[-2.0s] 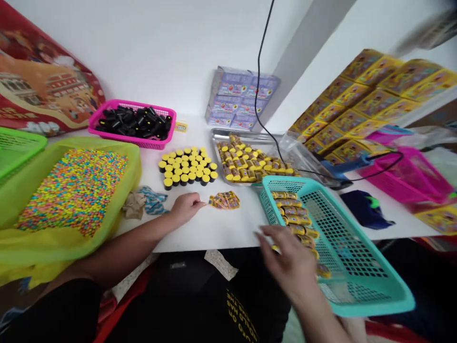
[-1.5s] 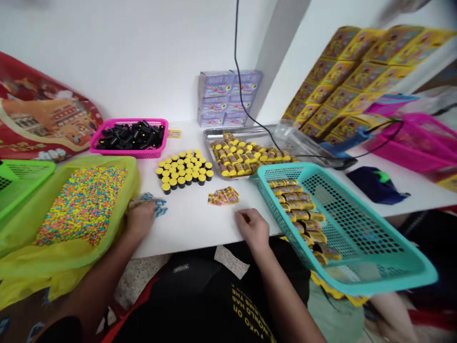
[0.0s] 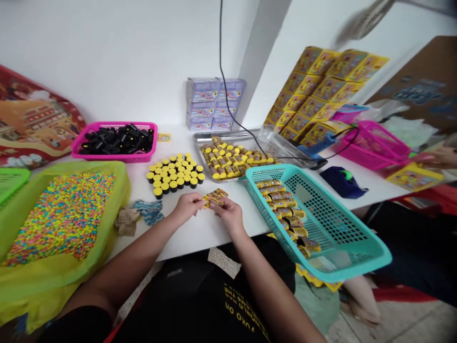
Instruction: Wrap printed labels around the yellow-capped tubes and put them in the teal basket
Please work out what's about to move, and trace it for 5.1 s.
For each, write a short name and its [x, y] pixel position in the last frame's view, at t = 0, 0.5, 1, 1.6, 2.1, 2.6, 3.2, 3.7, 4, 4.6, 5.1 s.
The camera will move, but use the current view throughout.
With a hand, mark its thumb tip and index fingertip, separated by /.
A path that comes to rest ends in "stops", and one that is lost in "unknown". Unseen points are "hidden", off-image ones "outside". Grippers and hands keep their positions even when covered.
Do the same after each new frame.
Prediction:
yellow-capped black tube: hidden hidden hidden [201, 179] [211, 193] [209, 196] [211, 197] [208, 201] [208, 200] [210, 203] [204, 206]
yellow printed label: [208, 200] [203, 195] [192, 183] [191, 186] [202, 199] [201, 199] [204, 204] [201, 211] [201, 209] [201, 208] [198, 211]
left hand: [207, 201]/[202, 206] [202, 198]/[198, 203] [191, 183]/[189, 190] [194, 189]/[188, 193] [204, 200]/[199, 202] [209, 204]/[205, 204] [208, 203]/[204, 208] [203, 207]/[209, 206] [203, 206]/[209, 207] [205, 199]/[208, 208] [206, 201]/[201, 205]
right hand: [211, 201]/[214, 206] [207, 192]/[207, 193] [197, 180]/[195, 179] [197, 185]/[198, 181] [212, 189]/[212, 186] [210, 191]/[212, 190] [209, 192]/[216, 192] [205, 194]/[217, 193] [203, 197]/[210, 189] [206, 206]/[213, 202] [204, 209]/[205, 204]

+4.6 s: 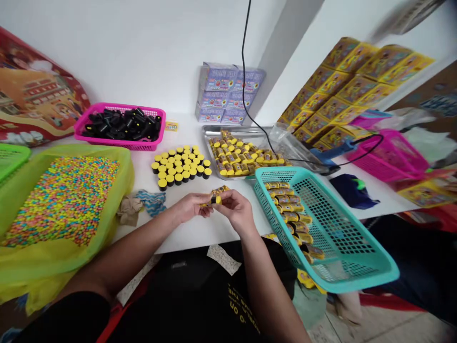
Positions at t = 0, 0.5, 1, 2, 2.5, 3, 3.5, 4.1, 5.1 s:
yellow-capped black tube: [216, 200] [211, 203] [213, 201] [212, 201] [207, 201] stops
left hand: [212, 196]/[213, 205] [214, 198]/[206, 202] [214, 196]/[206, 201] [213, 197]/[211, 198] [209, 197]/[211, 192] [207, 189]/[210, 195] [208, 189]/[210, 195] [209, 194]/[211, 197] [208, 192]/[207, 195]
right hand: [213, 204]/[220, 199] [210, 206]/[212, 201] [210, 206]/[211, 197] [203, 205]/[207, 192] [205, 204]/[209, 193] [207, 205]/[207, 195] [207, 206]/[209, 195] stops

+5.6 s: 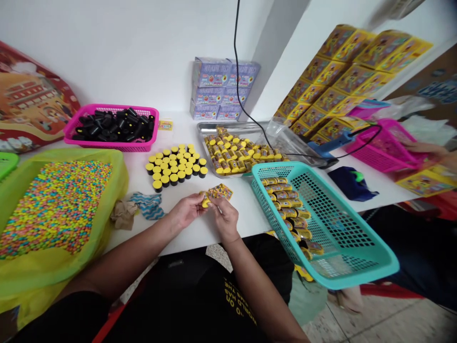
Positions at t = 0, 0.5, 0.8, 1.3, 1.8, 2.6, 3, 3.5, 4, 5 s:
yellow-capped black tube: [206, 202] [206, 205] [222, 214] [312, 218] hidden hidden hidden hidden hidden hidden
yellow-capped black tube: hidden hidden hidden hidden hidden hidden hidden hidden [202, 174] [205, 189]
yellow printed label: hidden hidden hidden hidden hidden [217, 195] [213, 193] [196, 190] [196, 190] [200, 195]
left hand: [206, 195]/[205, 197] [210, 196]/[206, 197] [218, 205]/[211, 205] [216, 204]/[208, 208] [186, 207]/[179, 205] [219, 197]/[210, 193] [214, 195]/[208, 199] [201, 193]/[192, 198] [198, 195]/[190, 194] [206, 197]/[199, 198]
right hand: [210, 204]/[207, 200] [209, 205]/[203, 201] [222, 219]/[221, 209] [323, 225]/[321, 220] unknown

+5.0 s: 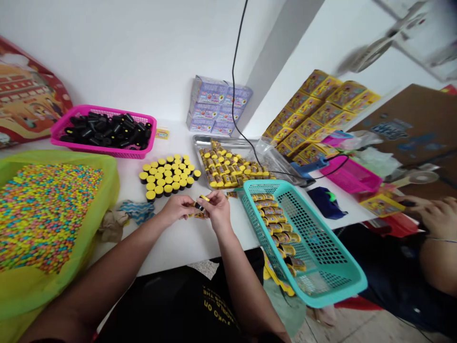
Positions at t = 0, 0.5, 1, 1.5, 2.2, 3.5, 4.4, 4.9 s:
left hand: [201, 211]/[193, 211] [197, 203]/[195, 207] [198, 207]/[196, 204] [199, 207]/[197, 205] [200, 203]/[194, 208] [198, 201]/[193, 203] stops
right hand: [198, 199]/[211, 199] [203, 193]/[214, 198] [205, 194]/[216, 200] [204, 197]/[216, 201] [199, 198]/[211, 201] [198, 199]/[205, 206] [201, 204]/[199, 202] [196, 210]/[197, 201]

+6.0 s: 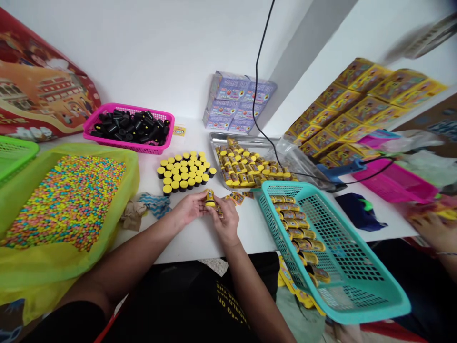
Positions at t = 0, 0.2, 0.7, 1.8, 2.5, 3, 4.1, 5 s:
left hand: [208, 192]/[211, 195] [209, 192]/[211, 197] [211, 194]/[213, 198] [213, 195]/[212, 199] [215, 197]/[214, 201] [218, 201]/[213, 196] [216, 203]/[205, 207] [217, 204]/[214, 203]
right hand: [209, 207]/[212, 196] [209, 207]/[212, 196] [210, 208]/[212, 198] [212, 208]/[210, 202] [216, 207]/[212, 203] [214, 208]/[216, 199] [328, 248]/[329, 240] [236, 225]/[233, 227]

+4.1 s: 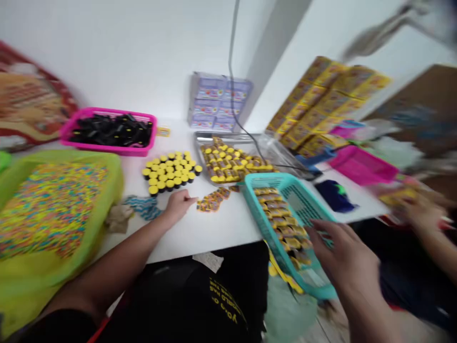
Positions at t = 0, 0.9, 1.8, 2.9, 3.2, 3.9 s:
yellow printed label: hidden [204, 203] [201, 205] [152, 205] [139, 218] [185, 218]
yellow-capped black tube: hidden hidden hidden [150, 192] [152, 188] [198, 214]
left hand: [201, 199]/[190, 203] [204, 200]/[201, 199] [209, 209]/[199, 210] [150, 207]/[154, 213] [139, 218]/[139, 227] [185, 222]/[175, 226]
right hand: [302, 228]/[302, 221] [222, 218]/[220, 220] [205, 213]/[206, 211] [156, 206]/[160, 209] [146, 192]/[153, 188] [197, 207]/[199, 202]

